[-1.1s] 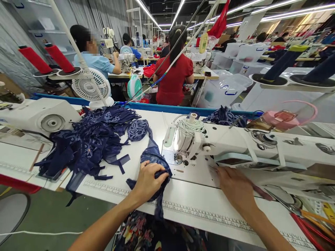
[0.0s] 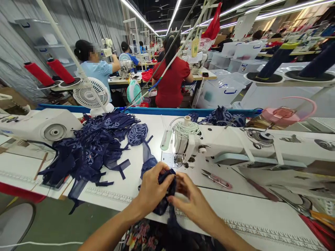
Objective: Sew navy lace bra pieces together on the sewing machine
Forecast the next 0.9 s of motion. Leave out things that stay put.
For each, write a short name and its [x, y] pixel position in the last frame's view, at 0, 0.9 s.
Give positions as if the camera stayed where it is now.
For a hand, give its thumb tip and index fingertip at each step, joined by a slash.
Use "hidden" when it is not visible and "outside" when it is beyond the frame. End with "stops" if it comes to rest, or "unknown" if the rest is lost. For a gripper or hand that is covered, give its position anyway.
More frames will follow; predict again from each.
navy lace bra piece: [162, 188] [166, 201]
left hand: [169, 173]/[168, 172] [166, 181]/[168, 184]

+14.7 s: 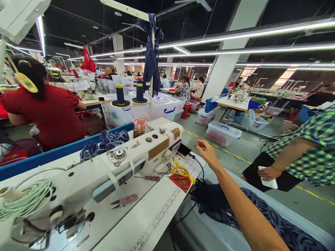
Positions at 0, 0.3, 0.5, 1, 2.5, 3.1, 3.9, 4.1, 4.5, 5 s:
right hand: [194, 144]/[195, 141] [167, 176]/[165, 175] [110, 230]/[107, 232] outside outside outside outside unknown

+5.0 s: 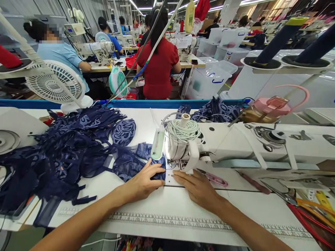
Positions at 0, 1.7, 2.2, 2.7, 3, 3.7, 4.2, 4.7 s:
navy lace bra piece: [137, 162] [141, 155] stops
left hand: [155, 180]/[163, 183] [158, 171]/[167, 170] stops
right hand: [190, 179]/[172, 176] [175, 170]/[172, 170] [176, 169]/[173, 171] [176, 169]/[175, 173] [175, 170]/[174, 172] [175, 170]/[174, 171] [175, 169]/[174, 171] [175, 172]/[172, 172]

